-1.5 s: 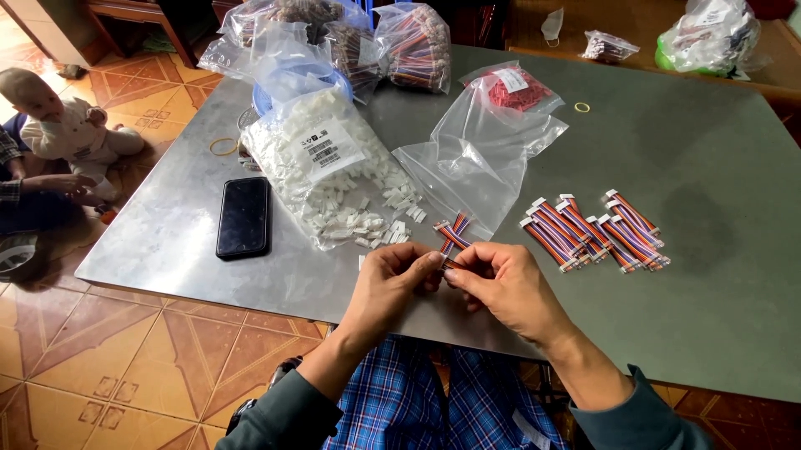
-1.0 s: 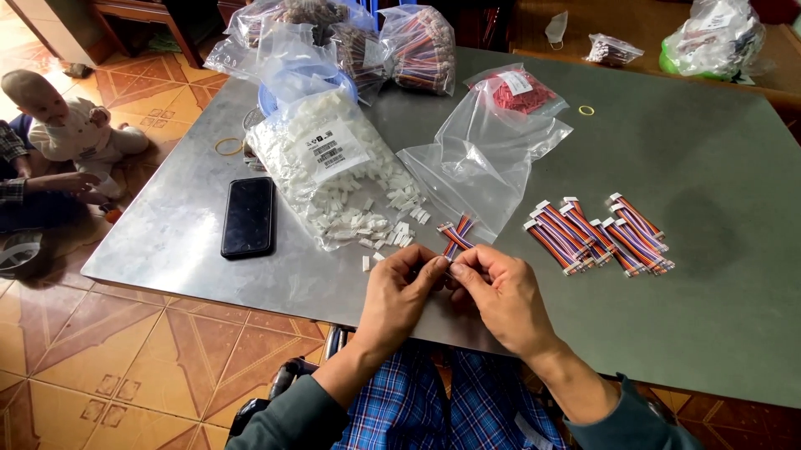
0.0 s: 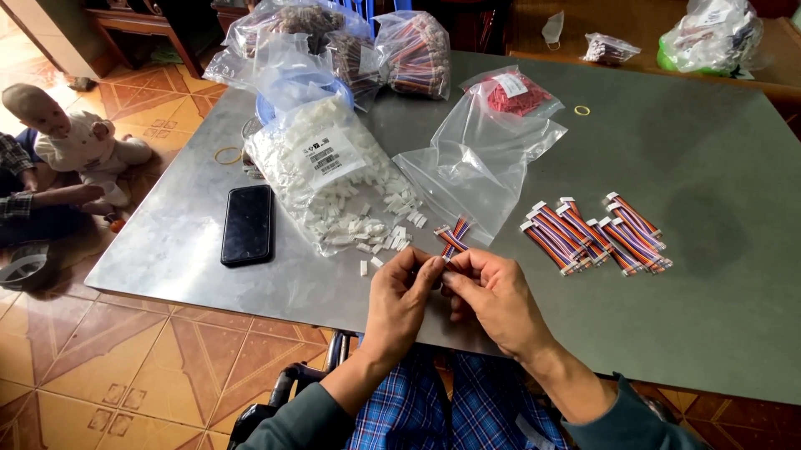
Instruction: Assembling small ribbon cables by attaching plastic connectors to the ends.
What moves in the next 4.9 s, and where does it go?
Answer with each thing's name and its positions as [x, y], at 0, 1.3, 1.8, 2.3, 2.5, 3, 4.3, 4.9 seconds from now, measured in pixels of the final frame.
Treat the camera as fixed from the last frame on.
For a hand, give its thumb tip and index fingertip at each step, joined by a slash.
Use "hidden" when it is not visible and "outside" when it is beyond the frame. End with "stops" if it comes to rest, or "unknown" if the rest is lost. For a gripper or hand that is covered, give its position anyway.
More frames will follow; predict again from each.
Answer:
multicolored ribbon cable: [454, 245] [473, 255] [455, 246] [458, 250] [455, 248] stops
left hand: [443, 257]/[446, 273] [441, 275]/[442, 271] [455, 272]/[457, 279] stops
right hand: [442, 274]/[438, 278] [480, 261]/[477, 253] [446, 269]/[441, 273] [446, 272]/[449, 278] [447, 270]/[442, 269] [448, 269]/[446, 273] [453, 253]/[450, 264] [438, 270]/[438, 267]

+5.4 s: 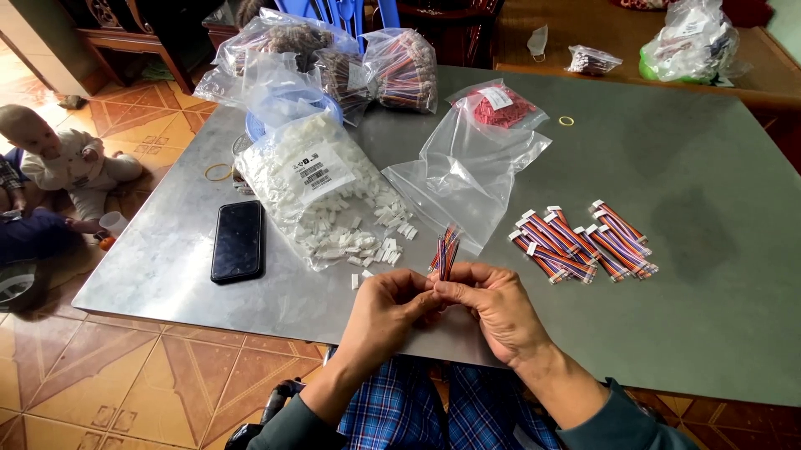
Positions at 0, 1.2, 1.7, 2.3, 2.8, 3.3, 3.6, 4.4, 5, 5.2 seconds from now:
multicolored ribbon cable: [444, 262] [437, 307] [434, 308] [440, 309] [445, 309] [448, 309] stops
left hand: [447, 293]/[444, 294] [433, 277]/[430, 286] [428, 280]/[421, 286] [434, 281]/[427, 289] [435, 280]/[423, 288] [434, 278]/[429, 284] stops
right hand: [432, 282]/[433, 277] [424, 297]/[431, 313] [422, 306]/[436, 319] [425, 305]/[435, 320] [425, 294]/[427, 310] [428, 293]/[438, 313] [430, 292]/[433, 307] [431, 290]/[440, 310] stops

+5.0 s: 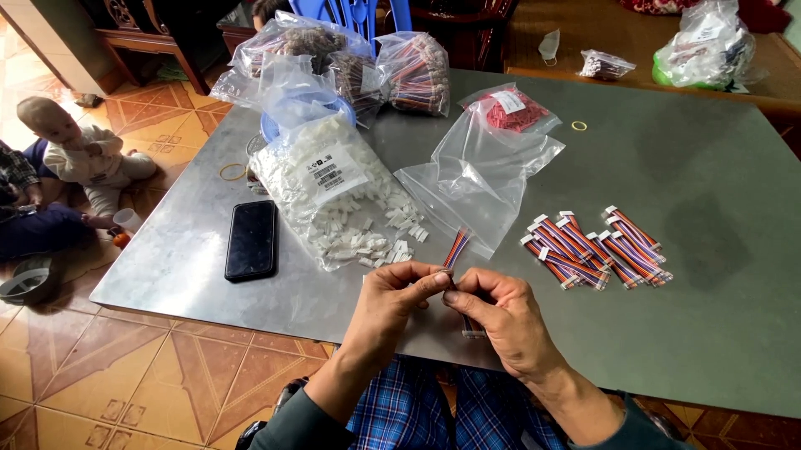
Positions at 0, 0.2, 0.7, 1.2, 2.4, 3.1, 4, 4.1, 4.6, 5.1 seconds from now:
multicolored ribbon cable: [466, 310] [468, 311] [463, 292] [458, 292] [474, 266] [474, 276] [478, 287] stops
small white plastic connector: [448, 278] [449, 281] [447, 277] [443, 278] [439, 260] [449, 267] [462, 283] stops
left hand: [447, 277]/[448, 278] [449, 281]/[448, 284] [444, 272]/[439, 288] [441, 276]/[436, 295] [432, 258]/[442, 258] [443, 264]/[451, 257] [455, 285]/[460, 268] [456, 285]/[460, 269] [449, 286]/[456, 272] [447, 285]/[456, 271]
right hand: [445, 293]/[455, 313] [445, 294]/[458, 316] [446, 288]/[447, 296] [442, 291]/[439, 302] [467, 268]/[468, 279] [464, 276]/[464, 284] [468, 286]/[473, 297] [467, 288]/[473, 299] [471, 288]/[473, 303] [466, 286]/[470, 294]

